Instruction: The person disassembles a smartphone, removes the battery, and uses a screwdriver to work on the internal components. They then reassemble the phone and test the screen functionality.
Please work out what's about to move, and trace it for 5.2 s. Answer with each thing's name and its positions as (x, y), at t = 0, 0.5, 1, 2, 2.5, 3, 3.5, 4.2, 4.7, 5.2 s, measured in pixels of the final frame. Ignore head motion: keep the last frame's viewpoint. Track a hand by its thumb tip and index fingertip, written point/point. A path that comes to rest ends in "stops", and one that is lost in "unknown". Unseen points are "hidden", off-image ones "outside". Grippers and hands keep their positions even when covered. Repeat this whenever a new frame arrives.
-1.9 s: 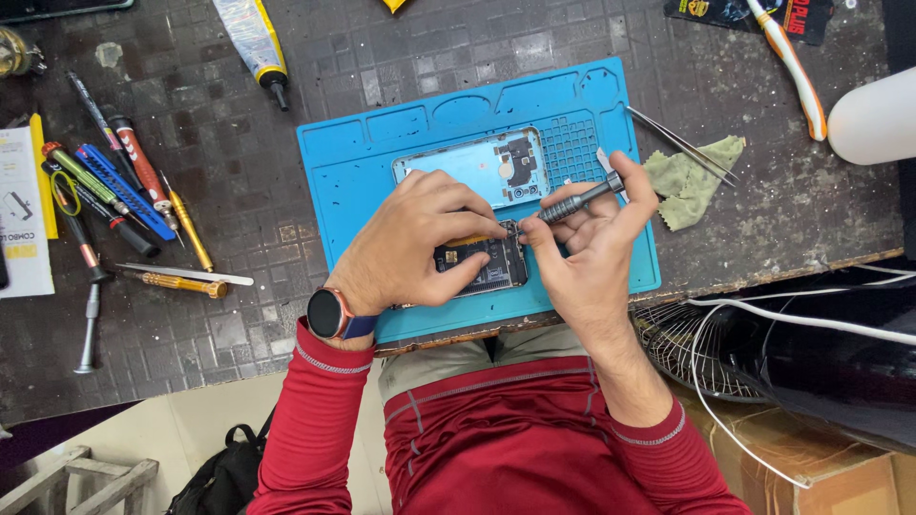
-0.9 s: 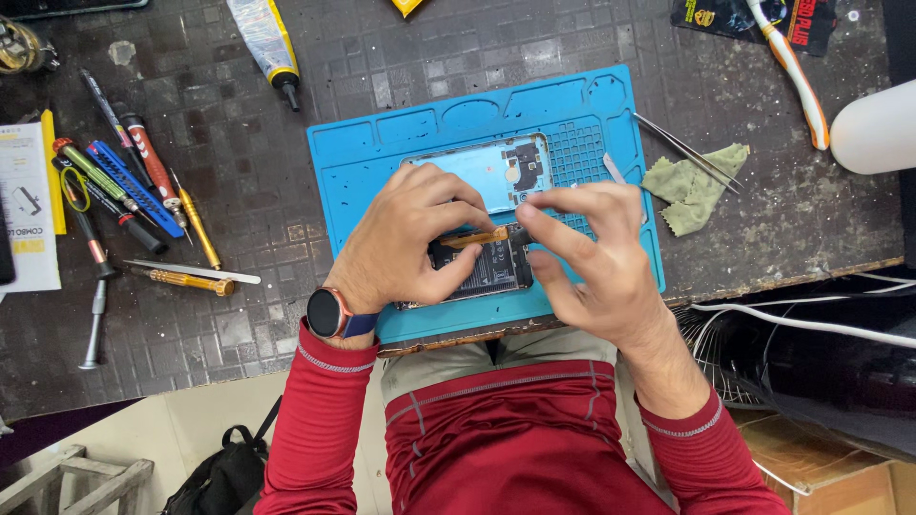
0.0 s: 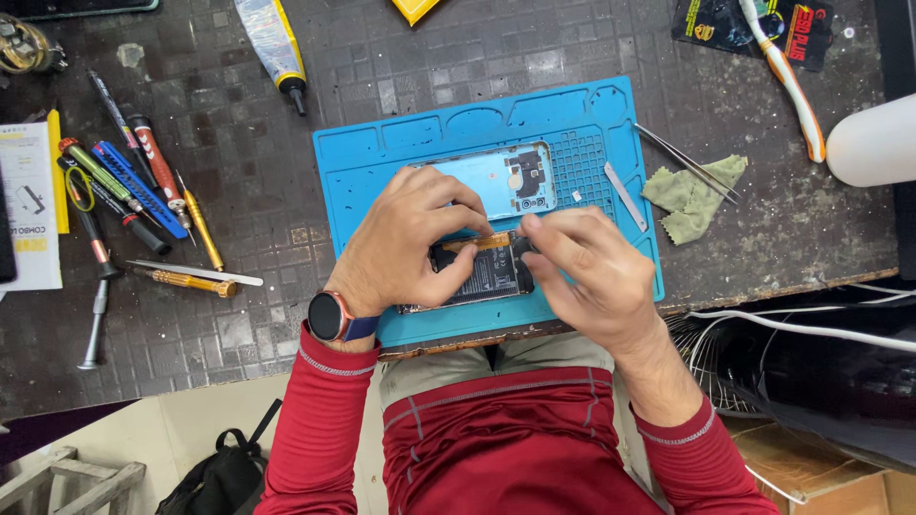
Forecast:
grey precision screwdriver: hidden hidden (621, 196) (606, 178) (605, 181) stops
light blue phone back cover: (479, 186) (479, 186) (479, 186) (470, 178) (462, 176) (460, 180) (463, 180) (465, 179) (458, 183) (488, 197)
left hand: (467, 254)/(478, 238) (444, 217)/(459, 203) (409, 175)/(397, 157) (395, 148)/(388, 146) (389, 145)/(381, 140) (388, 147)/(382, 143) (394, 148)/(386, 144) (393, 148)/(385, 144) (408, 157)/(382, 130) (430, 185)/(428, 159)
right hand: (523, 253)/(527, 214) (529, 248)/(548, 210) (609, 204)/(669, 157) (595, 207)/(587, 185) (531, 222)/(502, 205) (499, 227)/(494, 216) (450, 215)/(445, 211) (444, 218)/(441, 198) (463, 172)/(460, 159) (587, 172)/(585, 158)

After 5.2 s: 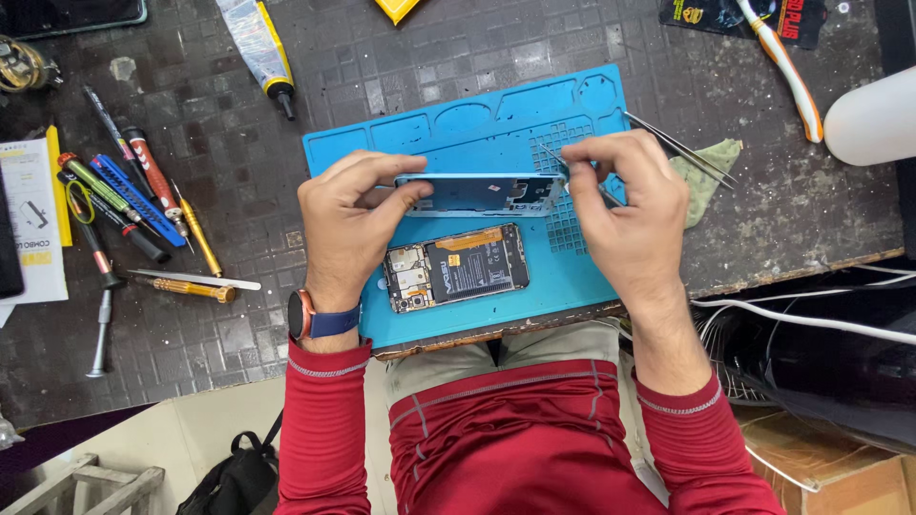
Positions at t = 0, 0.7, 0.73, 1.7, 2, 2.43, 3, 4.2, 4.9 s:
light blue phone back cover: (479, 195) (481, 184) (481, 183) (418, 128) (468, 155) (483, 177) stops
left hand: (421, 184)/(418, 158) (427, 178)/(419, 156) (427, 178)/(419, 155) (354, 153)/(342, 150) (409, 163)/(401, 143) (432, 175)/(425, 153) stops
right hand: (578, 164)/(575, 151) (576, 193)/(583, 184) (575, 194)/(582, 184) (565, 192)/(572, 184) (562, 191)/(572, 187) (541, 206)/(552, 193) (507, 212)/(507, 197) (515, 215)/(504, 205) (516, 213)/(507, 203)

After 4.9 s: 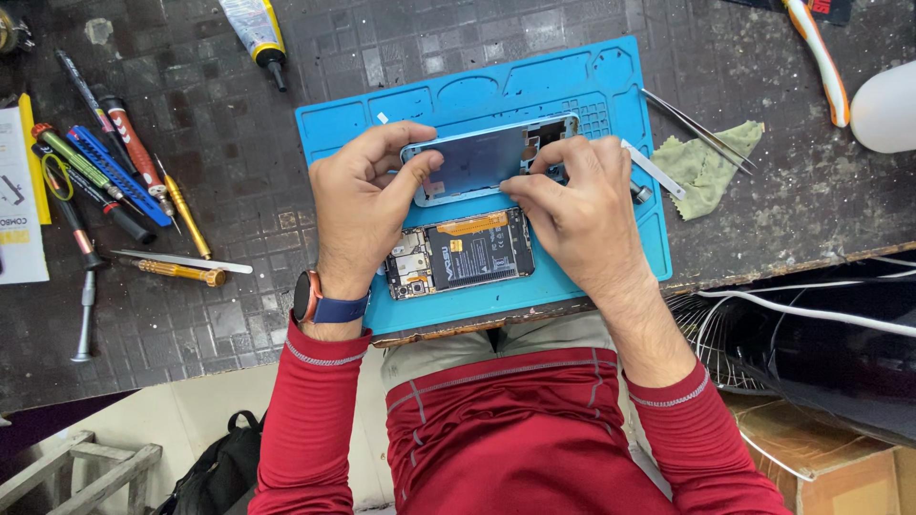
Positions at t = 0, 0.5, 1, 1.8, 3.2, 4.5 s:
light blue phone back cover: (490, 160) (493, 160) (494, 161) (495, 162) (493, 151) (473, 145)
right hand: (519, 198)/(510, 186) (516, 195)/(515, 182) (515, 193)/(515, 183) (528, 183)/(525, 175) (538, 186)/(521, 172) (548, 183)/(538, 174)

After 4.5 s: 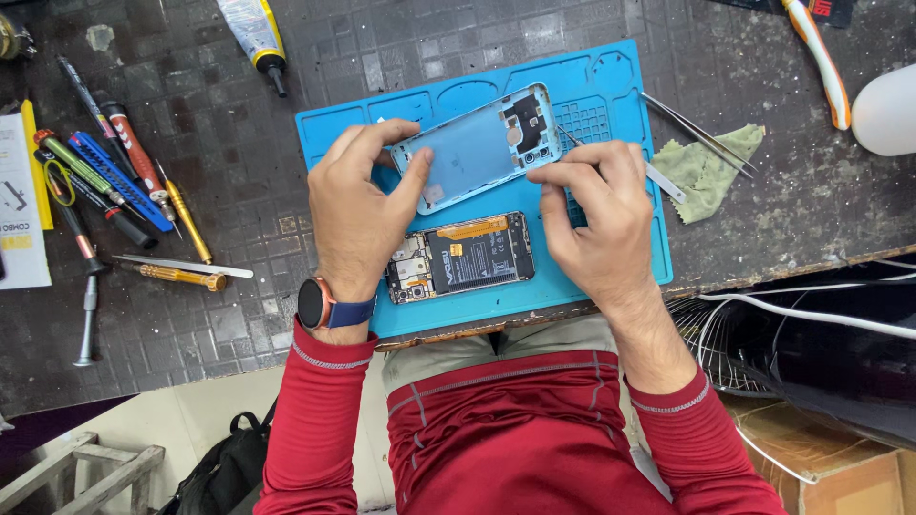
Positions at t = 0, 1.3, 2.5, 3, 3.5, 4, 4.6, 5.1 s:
opened smartphone with black screen: (459, 257) (456, 259) (498, 221) (485, 216) (493, 238) (491, 241) (492, 233) (491, 221)
left hand: (428, 153)/(412, 127) (421, 155)/(404, 134) (472, 218)/(478, 163) (476, 214)/(482, 188) (476, 228)/(478, 182) (474, 233)/(476, 188) (477, 226)/(479, 180) (461, 196)/(474, 168)
right hand: (549, 186)/(539, 178) (474, 296)/(466, 212) (561, 212)/(457, 231) (540, 218)/(493, 207) (529, 253)/(524, 234) (529, 241)/(532, 245) (537, 226)/(533, 231) (529, 229)/(526, 197)

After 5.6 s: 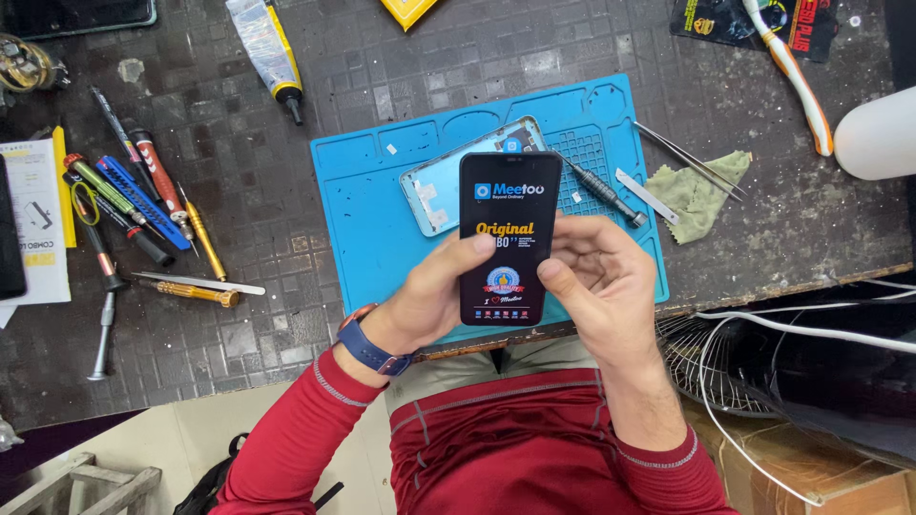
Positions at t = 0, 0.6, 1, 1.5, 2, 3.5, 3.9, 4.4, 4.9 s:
opened smartphone with black screen: (507, 239) (507, 232) (521, 256) (517, 261) (516, 286) (501, 289) (495, 262) (517, 236) (503, 237)
left hand: (487, 231)/(544, 211) (500, 225)/(561, 207) (462, 208)/(567, 235) (515, 249)/(551, 240) (483, 286)/(512, 248) (486, 299)/(507, 281) (502, 246)/(516, 241) (521, 248)/(542, 213) (506, 243)/(549, 203)
right hand: (542, 262)/(548, 225) (606, 233)/(601, 212) (589, 242)/(586, 229) (527, 295)/(576, 246) (517, 313)/(537, 308) (511, 313)/(535, 304) (509, 291)/(528, 264) (546, 254)/(548, 231) (541, 254)/(553, 227)

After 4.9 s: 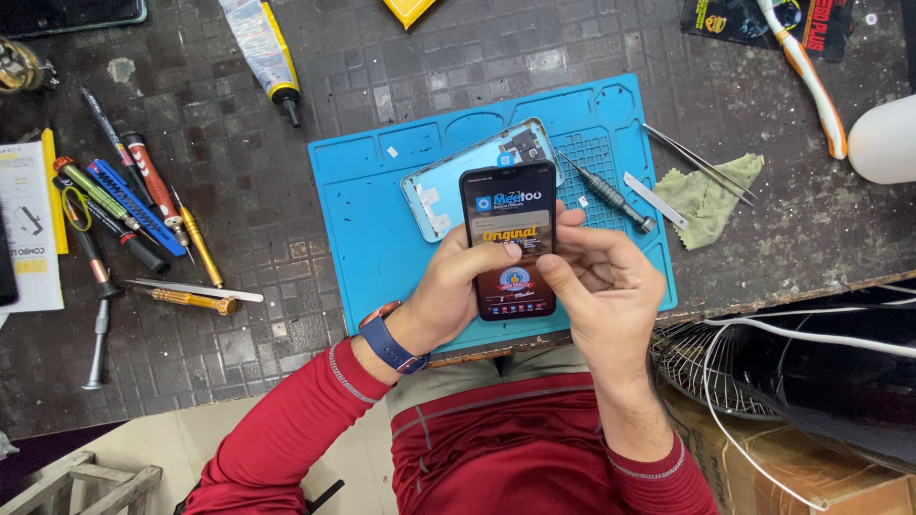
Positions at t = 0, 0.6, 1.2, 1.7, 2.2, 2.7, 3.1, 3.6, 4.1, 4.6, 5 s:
opened smartphone with black screen: (510, 240) (491, 235) stops
left hand: (513, 247)/(558, 207) (486, 223)/(533, 195) (461, 198)/(534, 197) (458, 195)/(539, 201) (453, 192)/(536, 195) (448, 188)/(537, 197) (448, 189)/(537, 198) (456, 192)/(540, 203) (454, 192)/(539, 200) (446, 189)/(533, 195) (426, 190)/(529, 196)
right hand: (547, 259)/(560, 231) (523, 307)/(522, 289) (539, 269)/(536, 244) (516, 309)/(504, 290) (546, 283)/(541, 260) (513, 328)/(502, 305) (505, 312)/(508, 274) (508, 301)/(514, 258) (506, 303)/(512, 257) (497, 308)/(510, 248) (472, 305)/(481, 230)

